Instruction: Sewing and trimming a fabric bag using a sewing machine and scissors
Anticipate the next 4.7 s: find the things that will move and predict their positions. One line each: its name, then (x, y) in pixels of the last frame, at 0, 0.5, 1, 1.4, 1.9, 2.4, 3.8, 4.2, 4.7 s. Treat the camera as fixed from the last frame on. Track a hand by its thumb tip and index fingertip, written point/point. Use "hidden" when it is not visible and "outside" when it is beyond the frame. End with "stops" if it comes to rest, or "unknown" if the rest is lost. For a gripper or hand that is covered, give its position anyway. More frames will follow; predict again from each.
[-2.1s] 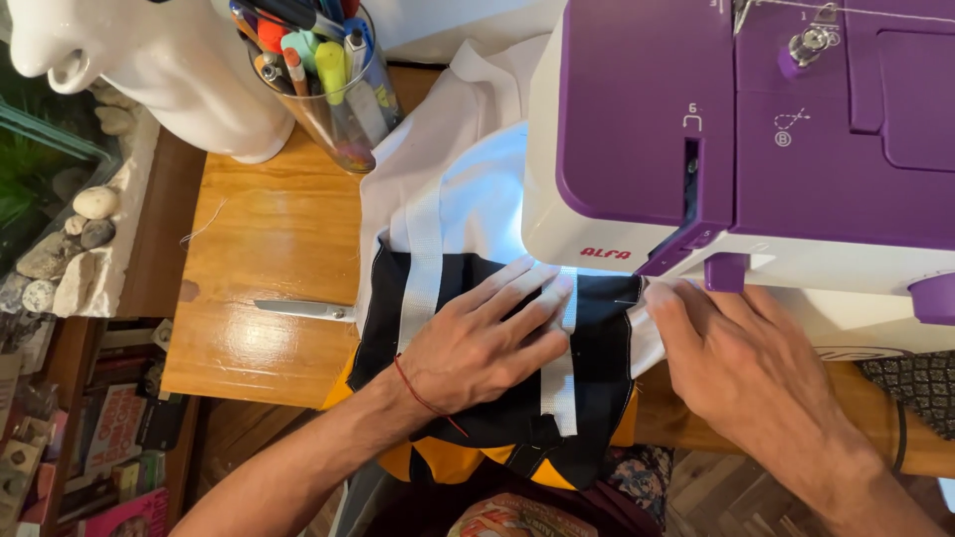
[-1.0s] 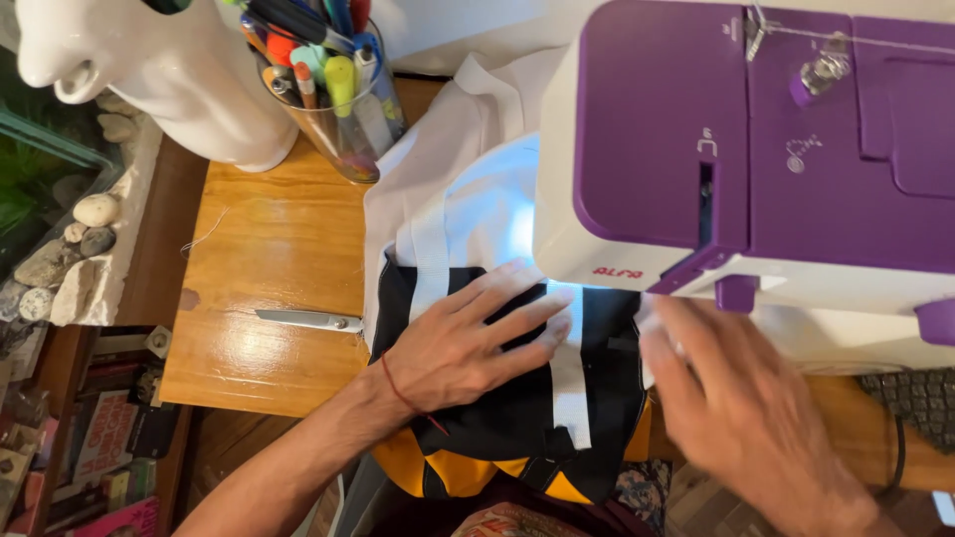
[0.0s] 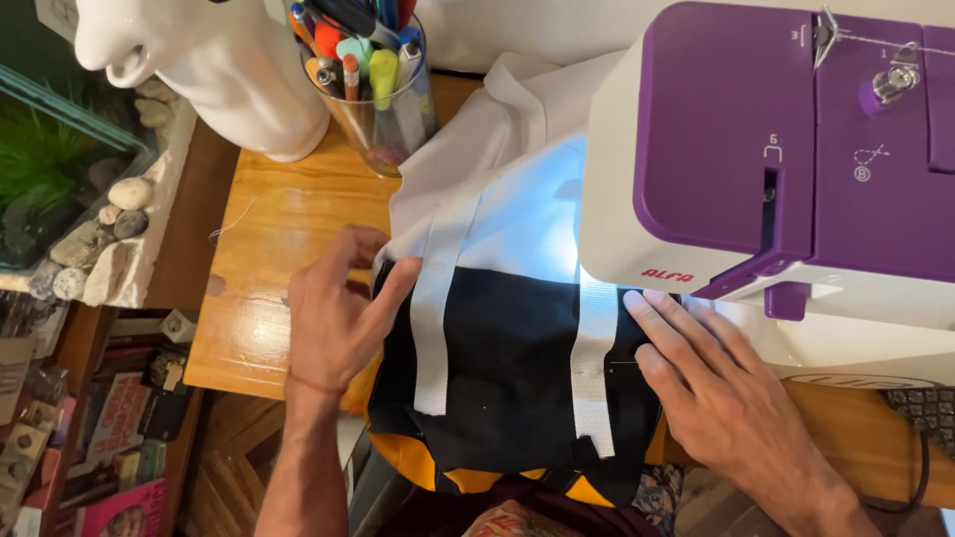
black, white and yellow fabric bag: (515, 313) (517, 319) (518, 315) (524, 316) (524, 317) (524, 315) (527, 308) (534, 309) (537, 314)
left hand: (414, 258)/(388, 258) (405, 242)/(381, 271) (401, 242)/(376, 264) (578, 335)/(585, 310) (604, 310)/(606, 295) (602, 302)/(597, 295) (579, 274)/(572, 237) (565, 255)/(575, 226) (553, 238)/(587, 226)
right hand: (652, 363)/(639, 345) (656, 362)/(642, 349) (647, 380)/(629, 374) (647, 382)/(632, 377) (654, 378)/(628, 371) (670, 359)/(631, 349) (693, 345)/(638, 326) (684, 334)/(640, 324) (676, 335)/(648, 327)

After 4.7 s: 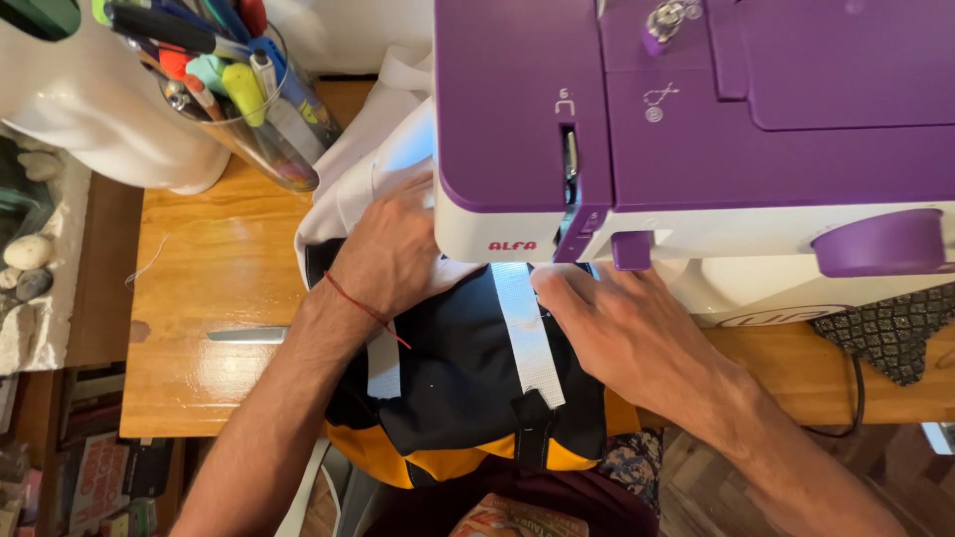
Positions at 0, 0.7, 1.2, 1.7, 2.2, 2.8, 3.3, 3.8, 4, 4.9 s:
black, white and yellow fabric bag: (451, 303) (460, 333) (472, 325) (465, 322) (472, 316) (453, 310) (438, 300) (431, 294) (438, 293) (431, 296)
left hand: (456, 225)/(486, 207) (484, 251)/(478, 195) (497, 238)/(486, 195) (484, 251)/(482, 201) (481, 269)/(467, 232) (339, 400)/(288, 324) (264, 391)/(217, 351) (288, 368)/(263, 346) (446, 446)/(423, 410) (512, 399)/(477, 381)
right hand: (588, 300)/(559, 297) outside outside outside outside (620, 350)/(621, 334) (576, 378)/(586, 332) (557, 388)/(565, 325) (544, 393)/(559, 327) (556, 354)/(578, 369)

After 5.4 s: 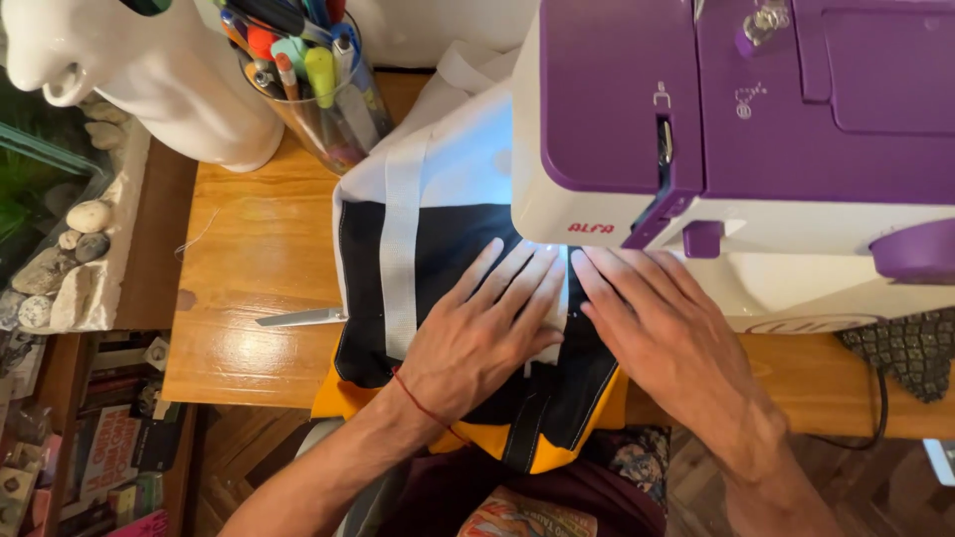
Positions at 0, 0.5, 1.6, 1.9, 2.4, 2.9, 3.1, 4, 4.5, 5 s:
black, white and yellow fabric bag: (477, 279) (478, 274) (485, 270) (486, 268) (488, 265) (499, 289) (512, 286) (492, 265) (492, 259) (488, 251)
left hand: (569, 327)/(565, 264) (546, 308)/(561, 293) (537, 306)/(566, 277) (548, 306)/(568, 272) (553, 299)/(573, 264) (562, 310)/(573, 282) (566, 305)/(584, 269) (553, 302)/(559, 265) (553, 291)/(566, 250) (552, 281)/(539, 239)
right hand: (589, 306)/(577, 262) (585, 308)/(582, 258) (594, 293)/(592, 254) (591, 292)/(591, 252) (582, 364)/(603, 303) (558, 346)/(588, 284) (629, 348)/(668, 307) (585, 306)/(586, 250) (606, 303)/(573, 280) (587, 311)/(569, 271)

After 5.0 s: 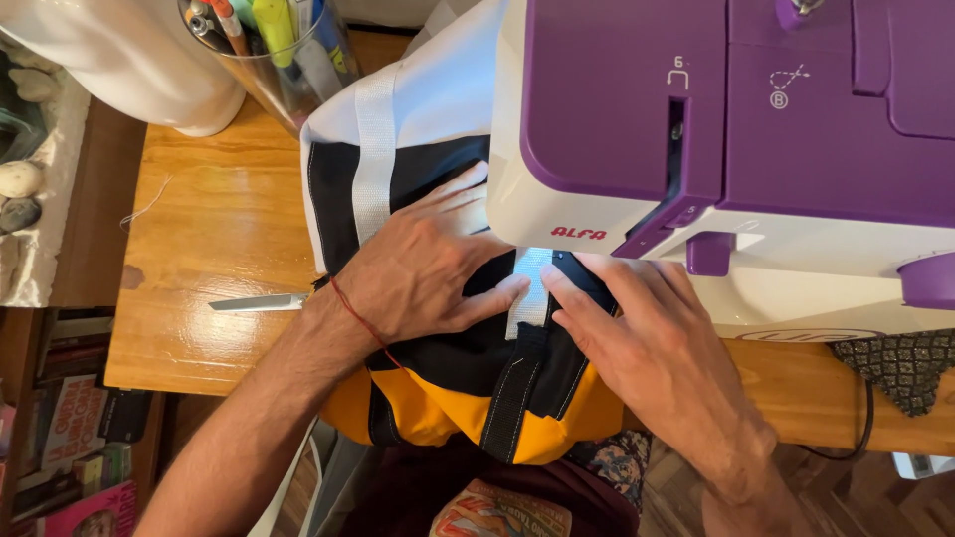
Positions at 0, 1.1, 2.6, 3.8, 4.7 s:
left hand: (529, 283)/(518, 235) (533, 268)/(528, 197) (399, 285)/(338, 311) (350, 235)/(350, 233) (554, 337)/(535, 273)
right hand: (566, 316)/(548, 273) (579, 322)/(573, 271) (543, 361)/(528, 314) (543, 358)/(527, 310) (601, 315)/(610, 280)

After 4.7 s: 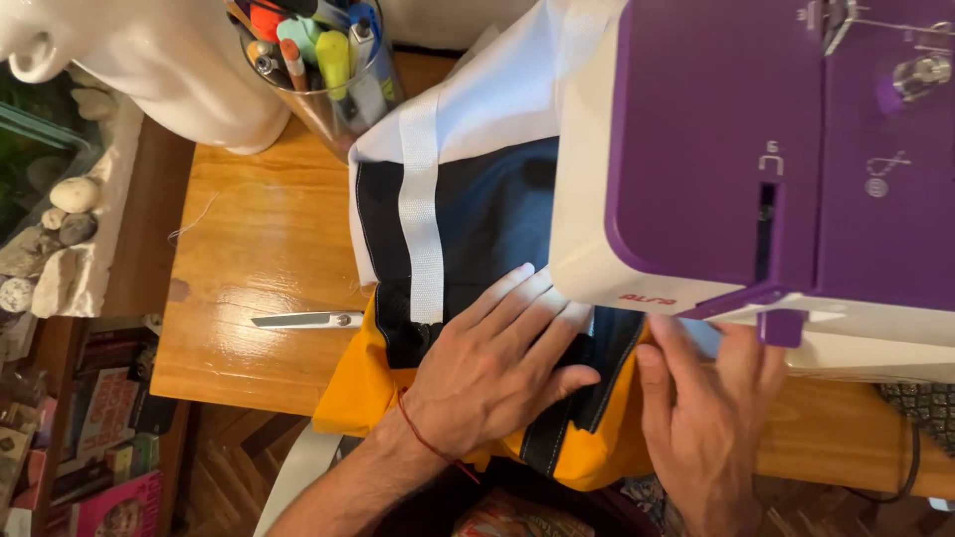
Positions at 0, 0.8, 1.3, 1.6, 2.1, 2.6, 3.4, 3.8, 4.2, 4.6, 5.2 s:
left hand: (604, 382)/(582, 311) (579, 348)/(577, 308) (577, 367)/(562, 319) (574, 363)/(562, 317) (563, 364)/(573, 312) (533, 345)/(574, 308) (558, 358)/(569, 343) (556, 336)/(569, 336) (554, 330)/(571, 340) (555, 318)/(570, 329) (565, 316)/(595, 300)
right hand: (645, 351)/(653, 313) (597, 351)/(599, 308) (640, 297)/(663, 318) (651, 326)/(669, 330) (618, 358)/(611, 349) (629, 365)/(625, 343) (624, 366)/(614, 336) (622, 369)/(613, 331) (622, 368)/(616, 333) (625, 365)/(622, 343) (619, 352)/(618, 328)

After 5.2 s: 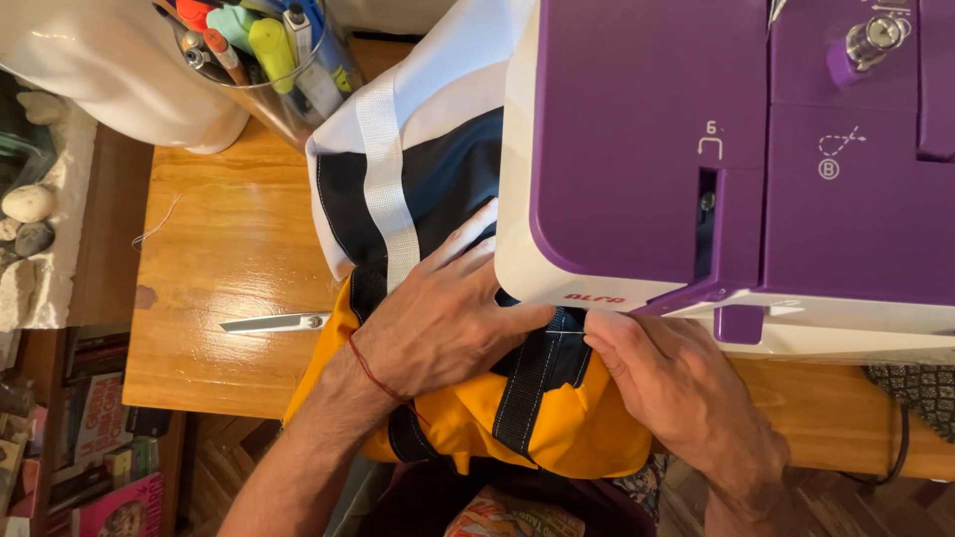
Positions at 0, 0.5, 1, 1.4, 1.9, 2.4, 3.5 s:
black, white and yellow fabric bag: (463, 261) (460, 263) (460, 264) (463, 269) (462, 271) (481, 305) (480, 304)
sewing pin: (567, 333) (567, 320) (661, 439) (637, 367) hidden hidden hidden
left hand: (534, 311)/(562, 294) (536, 299)/(559, 264) (529, 289)/(540, 265) (532, 294)/(558, 265) (527, 309)/(544, 297) (524, 318)/(529, 309) (543, 296)/(528, 296)
right hand: (593, 346)/(590, 322) (595, 335)/(595, 315) (701, 404)/(692, 422) (686, 386)/(693, 357) (703, 455)/(705, 436) outside unknown

